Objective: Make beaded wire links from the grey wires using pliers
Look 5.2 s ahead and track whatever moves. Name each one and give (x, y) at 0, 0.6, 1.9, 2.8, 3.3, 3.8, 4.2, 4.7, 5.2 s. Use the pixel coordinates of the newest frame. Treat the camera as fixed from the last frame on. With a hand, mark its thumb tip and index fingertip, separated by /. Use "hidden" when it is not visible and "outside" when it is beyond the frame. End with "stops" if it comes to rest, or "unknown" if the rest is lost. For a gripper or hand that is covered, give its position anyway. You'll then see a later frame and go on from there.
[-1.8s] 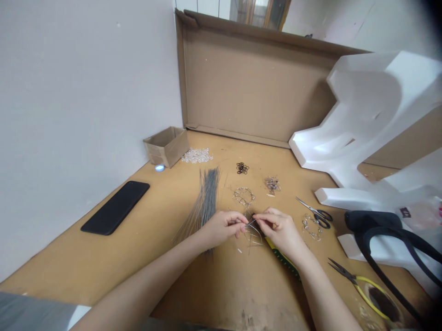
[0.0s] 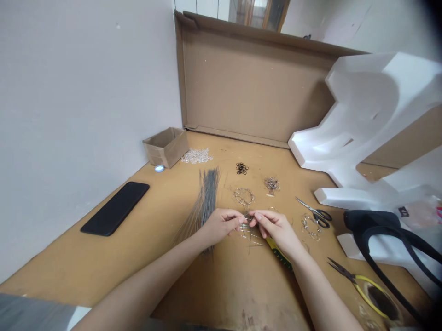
thin silver wire loop: (247, 228) (246, 229) (247, 225) (251, 233) (242, 239) (242, 241) (243, 243) (242, 238) (245, 231)
left hand: (244, 220)/(246, 225) (243, 223)/(243, 230) (240, 221)/(236, 231) (245, 227)/(246, 228) (244, 224)/(246, 232) (245, 227)/(245, 233) (247, 227)/(248, 233) (246, 225)/(245, 231) (244, 217)/(242, 223)
right hand: (257, 215)/(249, 215) (255, 222)/(248, 222) (256, 221)/(250, 216) (254, 222)/(252, 225) (257, 225)/(249, 225) (258, 228)/(245, 223) (258, 223)/(252, 219) (255, 222)/(253, 218) (258, 226)/(253, 216)

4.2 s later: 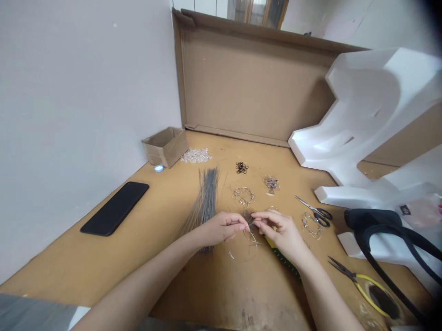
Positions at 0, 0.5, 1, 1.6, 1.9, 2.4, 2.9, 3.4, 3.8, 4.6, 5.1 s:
thin silver wire loop: (243, 243) (242, 237) (245, 230) (243, 225) (242, 227) (243, 225) (240, 223) (238, 222) (231, 215) (232, 209) (231, 209)
yellow-handled needle-nose pliers: (359, 281) (359, 281) (359, 281) (359, 281) (359, 281) (359, 281) (359, 281) (325, 229) (256, 220) (256, 224) (254, 225)
left hand: (246, 226)/(248, 232) (246, 224)/(245, 230) (244, 216)/(242, 222) (239, 211)/(240, 216) (241, 213)/(239, 220) (239, 211)/(238, 217) (237, 208)/(236, 215) (235, 205)/(235, 210) (226, 195)/(228, 200) (226, 196)/(225, 202) (226, 197)/(225, 202)
right hand: (258, 222)/(252, 218) (255, 221)/(253, 217) (258, 225)/(253, 215) (255, 216)/(253, 218) (257, 215)/(255, 219) (257, 217)/(254, 215) (331, 248)/(328, 247) (312, 217)/(311, 215) (266, 200)/(255, 201) (262, 232)/(247, 219) (261, 230)/(248, 224)

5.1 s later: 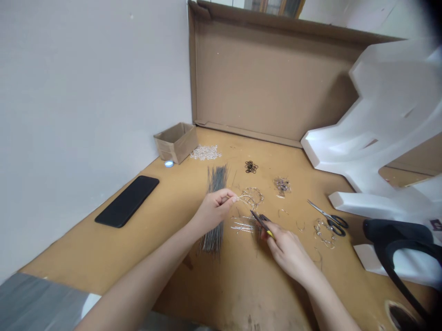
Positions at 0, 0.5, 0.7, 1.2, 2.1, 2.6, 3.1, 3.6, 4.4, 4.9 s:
thin silver wire loop: (241, 211) (241, 212) (241, 212) (243, 212) (244, 228) (245, 239) (245, 232) (245, 237) stops
yellow-handled needle-nose pliers: (267, 231) (268, 231) (269, 231) (272, 232) (272, 236) (271, 237) (271, 238) (272, 240) (266, 238) (268, 237)
left hand: (237, 199)/(235, 204) (237, 198)/(236, 204) (237, 197)/(236, 203) (238, 198)/(239, 202) (245, 214)/(246, 221) (252, 229)/(250, 239) (247, 218)/(246, 225) (252, 223)/(247, 229) (250, 223)/(246, 230) (251, 220)/(249, 227)
right hand: (272, 235)/(258, 228) (271, 236)/(259, 231) (271, 236)/(259, 232) (274, 238)/(259, 230) (280, 242)/(265, 232) (278, 243)/(268, 241) (277, 244)/(265, 237) (279, 247)/(267, 242) (278, 247)/(266, 238) (278, 245)/(270, 241)

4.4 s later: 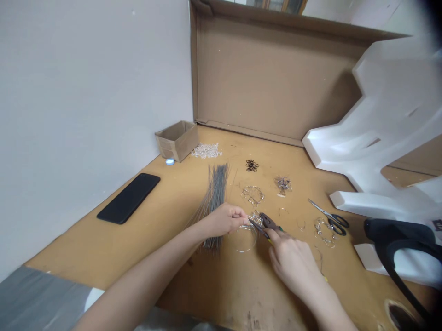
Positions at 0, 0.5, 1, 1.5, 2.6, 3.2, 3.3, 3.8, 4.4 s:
thin silver wire loop: (244, 236) (246, 234) (245, 230) (244, 228) (246, 225) (248, 229) (248, 229) (253, 227) (245, 218)
yellow-handled needle-nose pliers: (266, 235) (268, 234) (267, 233) (267, 233) (266, 232) (275, 233) (279, 232) (278, 225) (274, 226)
left hand: (251, 221)/(246, 227) (251, 218)/(249, 225) (251, 214)/(251, 220) (247, 216)/(245, 224) (249, 213)/(250, 220) (250, 210)/(250, 216) (250, 209)/(250, 216) (250, 210)/(251, 215) (243, 201)/(245, 206)
right hand: (278, 245)/(266, 236) (278, 243)/(270, 239) (276, 241)/(265, 233) (274, 240)/(261, 232) (274, 241)/(265, 232) (282, 242)/(268, 236) (283, 238)/(269, 231) (265, 229)/(264, 226) (272, 224)/(261, 227)

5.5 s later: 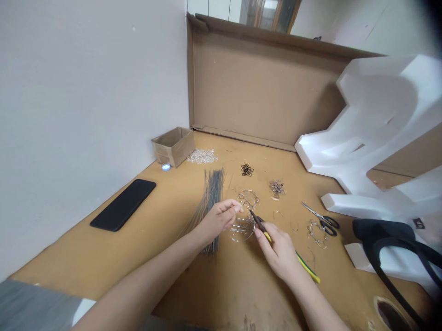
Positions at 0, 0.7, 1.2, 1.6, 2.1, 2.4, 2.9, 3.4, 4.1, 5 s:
thin silver wire loop: (241, 223) (240, 223) (240, 223) (239, 220) (238, 219) (239, 219) (243, 223) (244, 223) (254, 229) (245, 223)
yellow-handled needle-nose pliers: (264, 231) (263, 230) (262, 228) (263, 226) (263, 226) (264, 225) (288, 220) (287, 221) (288, 226) (288, 226)
left hand: (240, 206)/(242, 213) (241, 208)/(242, 214) (240, 206)/(242, 214) (238, 203)/(238, 210) (237, 205)/(237, 212) (237, 205)/(237, 210) (240, 207)/(245, 210) (241, 206)/(247, 210) (247, 218)/(255, 223) (240, 208)/(242, 213)
right hand: (257, 231)/(257, 237) (257, 231)/(252, 232) (260, 230)/(259, 239) (264, 228)/(260, 239) (263, 229)/(263, 241) (263, 230)/(260, 238) (285, 220)/(288, 221) (285, 223)/(286, 219) (268, 221)/(259, 223) (248, 241)/(249, 240)

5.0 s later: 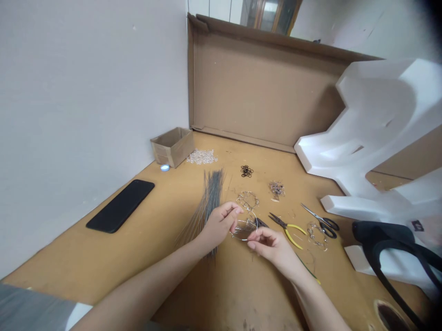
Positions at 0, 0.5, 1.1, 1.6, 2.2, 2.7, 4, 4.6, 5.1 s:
thin silver wire loop: (244, 225) (245, 226) (246, 228) (249, 234) (247, 231) (246, 231) (243, 248) stops
left hand: (240, 210)/(242, 215) (241, 211)/(242, 217) (242, 212)/(244, 219) (245, 216)/(247, 224) (243, 213)/(244, 220) (243, 213)/(244, 219) (251, 229)/(250, 233) (248, 228)/(248, 236) (248, 230)/(248, 237)
right hand: (248, 244)/(249, 243) (246, 243)/(248, 245) (246, 245)/(250, 247) (256, 244)/(259, 245) (251, 247)/(251, 244) (247, 246)/(249, 247) (252, 235)/(254, 232) (251, 235)/(252, 234) (251, 236)/(252, 236)

